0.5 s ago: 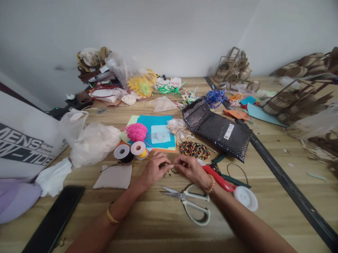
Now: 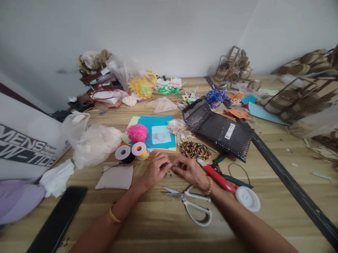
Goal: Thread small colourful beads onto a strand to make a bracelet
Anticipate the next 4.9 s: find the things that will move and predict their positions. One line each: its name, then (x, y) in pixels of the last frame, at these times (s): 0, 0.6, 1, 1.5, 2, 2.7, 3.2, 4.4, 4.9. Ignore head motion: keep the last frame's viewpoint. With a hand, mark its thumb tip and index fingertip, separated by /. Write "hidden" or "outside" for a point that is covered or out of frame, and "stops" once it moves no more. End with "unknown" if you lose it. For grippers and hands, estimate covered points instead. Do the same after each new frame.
left hand: (171, 164)/(170, 168) (167, 162)/(167, 165) (164, 163)/(165, 164) (167, 169)/(167, 173) (167, 167)/(167, 170) (168, 162)/(166, 163) stops
right hand: (173, 168)/(174, 170) (174, 166)/(175, 170) (175, 164)/(176, 168) (175, 164)/(177, 167) (175, 164)/(177, 167) (178, 163)/(179, 165) (175, 167)/(176, 169) stops

